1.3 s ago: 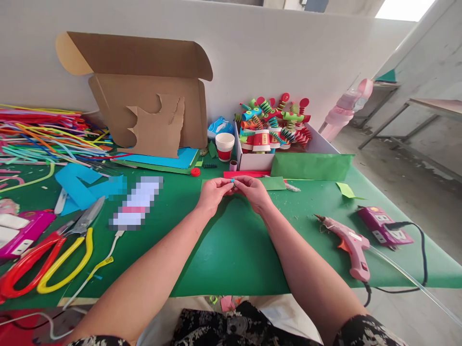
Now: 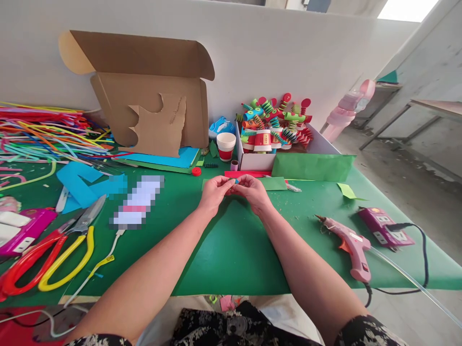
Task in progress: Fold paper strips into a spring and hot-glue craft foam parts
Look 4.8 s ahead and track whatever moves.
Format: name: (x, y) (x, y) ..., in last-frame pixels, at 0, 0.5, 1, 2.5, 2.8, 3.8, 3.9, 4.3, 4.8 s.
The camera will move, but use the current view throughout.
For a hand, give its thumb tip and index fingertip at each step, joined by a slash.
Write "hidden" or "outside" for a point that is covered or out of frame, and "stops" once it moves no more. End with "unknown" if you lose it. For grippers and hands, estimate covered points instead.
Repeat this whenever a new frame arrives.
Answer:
right hand: (230, 183)/(237, 183) (236, 172)/(238, 181) (233, 178)/(237, 182) (228, 184)/(233, 180) (228, 185)/(233, 180) (230, 182)/(234, 182) stops

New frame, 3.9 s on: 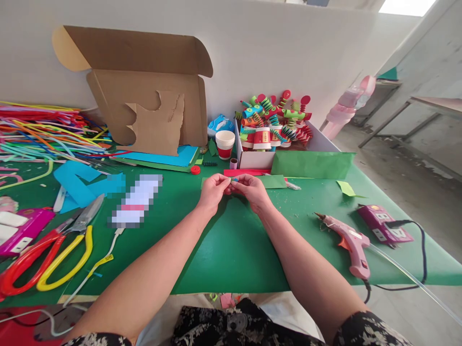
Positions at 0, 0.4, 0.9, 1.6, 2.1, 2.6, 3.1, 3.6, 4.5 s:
right hand: (229, 181)/(234, 181) (230, 180)/(233, 179) (230, 180)/(235, 179) (230, 178)/(236, 178) (230, 179)/(235, 178) (234, 172)/(236, 179) (233, 177)/(237, 181) (232, 177)/(237, 180) (241, 169)/(237, 177)

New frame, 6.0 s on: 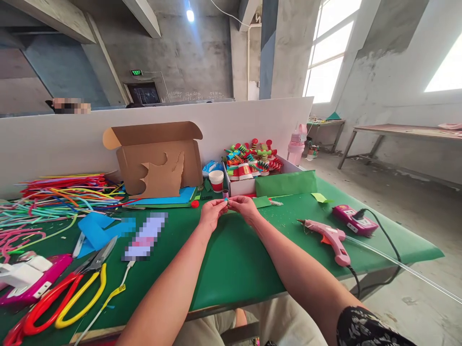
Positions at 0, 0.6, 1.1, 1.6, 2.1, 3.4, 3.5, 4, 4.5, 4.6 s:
left hand: (230, 200)/(226, 200) (225, 199)/(223, 199) (225, 198)/(222, 199) (227, 198)/(223, 199) (223, 198)/(225, 199) (221, 206)/(228, 202) stops
right hand: (226, 201)/(227, 201) (225, 202)/(225, 196) (225, 203)/(224, 196) (227, 199)/(225, 196) (235, 193)/(226, 199) (234, 188)/(230, 201) (233, 188)/(229, 200) (224, 203)/(227, 202) stops

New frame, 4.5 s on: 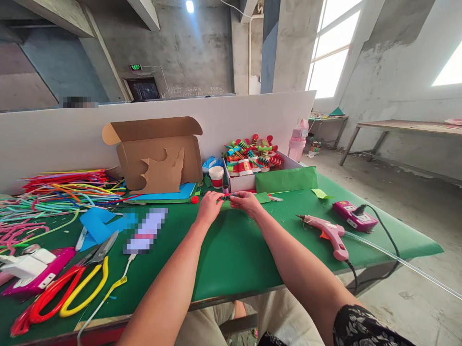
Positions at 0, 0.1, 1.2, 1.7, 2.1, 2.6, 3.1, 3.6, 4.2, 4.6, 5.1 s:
blue and green folded paper spring: (226, 196) (227, 196) (225, 195) (225, 194) (227, 193) (235, 189) (226, 194) stops
left hand: (222, 200)/(226, 196) (221, 200)/(226, 196) (220, 199)/(223, 195) (226, 196)/(225, 196) (232, 199)/(227, 199) (232, 201)/(229, 202) (222, 188)/(222, 191) (220, 191)/(217, 191) (221, 189)/(221, 192) (226, 195)/(222, 193) (228, 196)/(223, 196)
right hand: (227, 197)/(229, 196) (227, 197)/(230, 195) (238, 181)/(232, 189) (224, 195)/(227, 195) (229, 188)/(231, 191) (234, 184)/(233, 187) (226, 191)/(226, 194) (225, 192)/(226, 194) (224, 195)/(223, 192) (223, 196)/(222, 193) (227, 193)/(225, 192)

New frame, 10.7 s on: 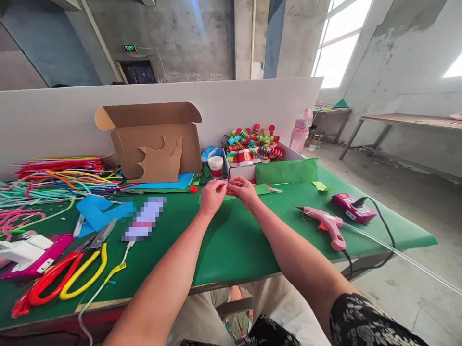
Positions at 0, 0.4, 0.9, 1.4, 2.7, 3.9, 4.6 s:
pink hot glue gun: (328, 220) (328, 220) (328, 220) (328, 220) (332, 215) (302, 209) (302, 209)
right hand: (225, 185)/(230, 183) (224, 189)/(227, 184) (225, 185)/(229, 186) (240, 186)/(245, 191) (325, 212)/(330, 224) (229, 191)/(231, 189) (229, 192)/(235, 189)

